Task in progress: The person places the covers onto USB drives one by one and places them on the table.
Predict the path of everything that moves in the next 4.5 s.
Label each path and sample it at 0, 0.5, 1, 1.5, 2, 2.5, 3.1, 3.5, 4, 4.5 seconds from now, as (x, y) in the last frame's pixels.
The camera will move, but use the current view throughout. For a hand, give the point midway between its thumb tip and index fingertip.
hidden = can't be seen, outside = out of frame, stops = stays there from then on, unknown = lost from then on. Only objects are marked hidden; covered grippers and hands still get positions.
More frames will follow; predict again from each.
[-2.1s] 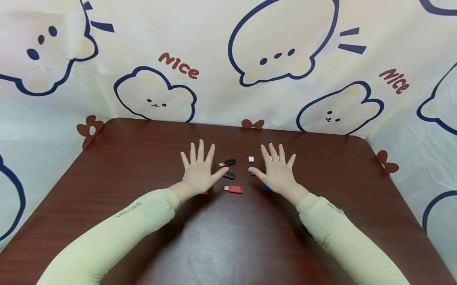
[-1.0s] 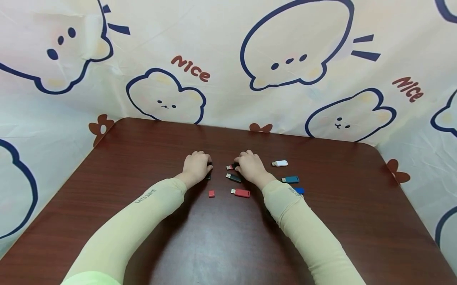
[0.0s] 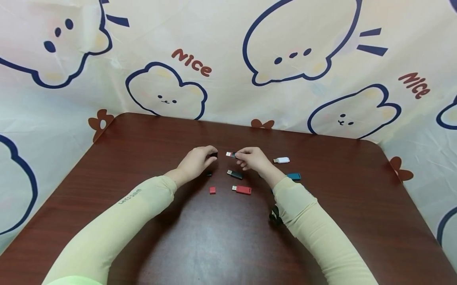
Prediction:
black USB cap: (215, 154) (217, 155) (220, 156) stops
left hand: (212, 156) (215, 156) (218, 158) (219, 159) (221, 161) (222, 160) (223, 161) (222, 159) (221, 159) (212, 159)

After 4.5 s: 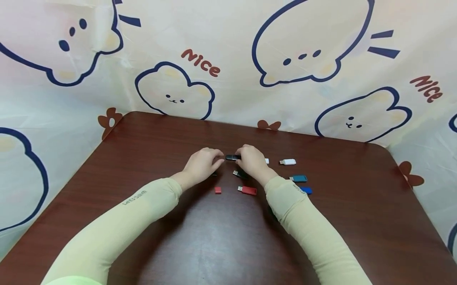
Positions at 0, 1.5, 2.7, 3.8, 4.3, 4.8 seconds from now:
left hand: (219, 159) (212, 171) (219, 167) (223, 167) (226, 168) (228, 168)
right hand: (232, 159) (238, 176) (236, 168) stops

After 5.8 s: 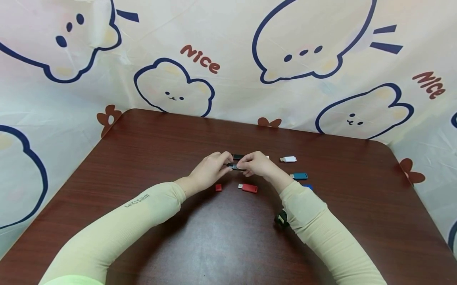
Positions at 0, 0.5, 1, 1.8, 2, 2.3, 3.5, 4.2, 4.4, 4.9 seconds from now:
red USB drive: (248, 188) (248, 188) (248, 188) (248, 188) (248, 188) (248, 188) (246, 188) (243, 178) (242, 178) (240, 178)
red USB cap: (218, 188) (218, 188) (218, 188) (218, 188) (218, 188) (219, 187) (222, 183) (225, 176) stops
left hand: (227, 165) (228, 163) (227, 166) (217, 171) (217, 179) (216, 187) (217, 184) (220, 178) (222, 179) (224, 179)
right hand: (233, 166) (233, 166) (232, 167) (233, 169) (234, 170) (234, 168) (246, 190) (241, 180) (239, 179) (237, 178)

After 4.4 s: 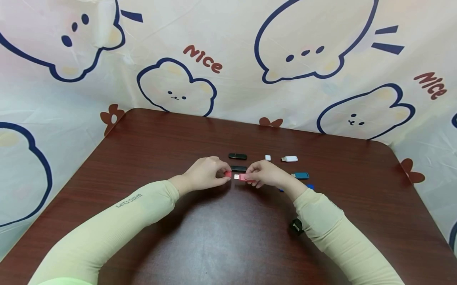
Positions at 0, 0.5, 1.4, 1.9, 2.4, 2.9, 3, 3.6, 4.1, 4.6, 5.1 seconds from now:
red USB drive: (243, 177) (241, 177) (241, 177) (241, 178) (242, 177) (242, 178) (242, 178) (242, 178) (239, 181) stops
red USB cap: (228, 174) (230, 175) (231, 176) (233, 177) (235, 175) (235, 176) (235, 176) (232, 178) (231, 180) (231, 183) (230, 183)
right hand: (241, 177) (239, 177) (238, 178) (237, 178) (237, 177) (237, 177) (237, 177) (235, 181) (234, 184) (235, 187) (238, 187)

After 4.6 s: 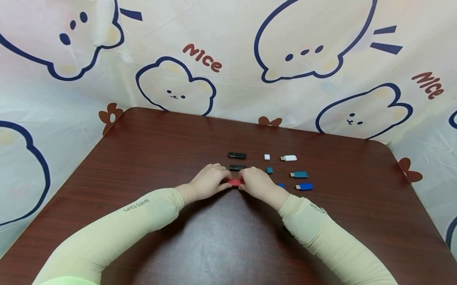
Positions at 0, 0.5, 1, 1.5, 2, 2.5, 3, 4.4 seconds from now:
white USB drive: (289, 158) (289, 158) (289, 158) (289, 158) (289, 158) (288, 159) (293, 160) (301, 157)
left hand: (227, 184) (226, 184) (225, 185) (228, 180) (237, 169) (230, 169) (253, 158) (262, 154)
right hand: (234, 186) (238, 186) (238, 186) (247, 169) (279, 154) (285, 161) (289, 163) (294, 157)

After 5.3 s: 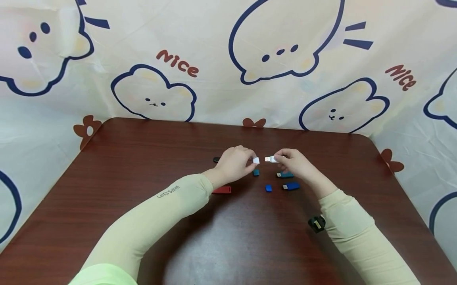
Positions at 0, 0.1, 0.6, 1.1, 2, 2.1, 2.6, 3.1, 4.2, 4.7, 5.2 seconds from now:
right hand: (269, 158) (268, 159) (266, 160) (265, 161) (261, 167) (260, 167) (259, 168) (260, 166) (261, 167) (262, 160) (261, 158)

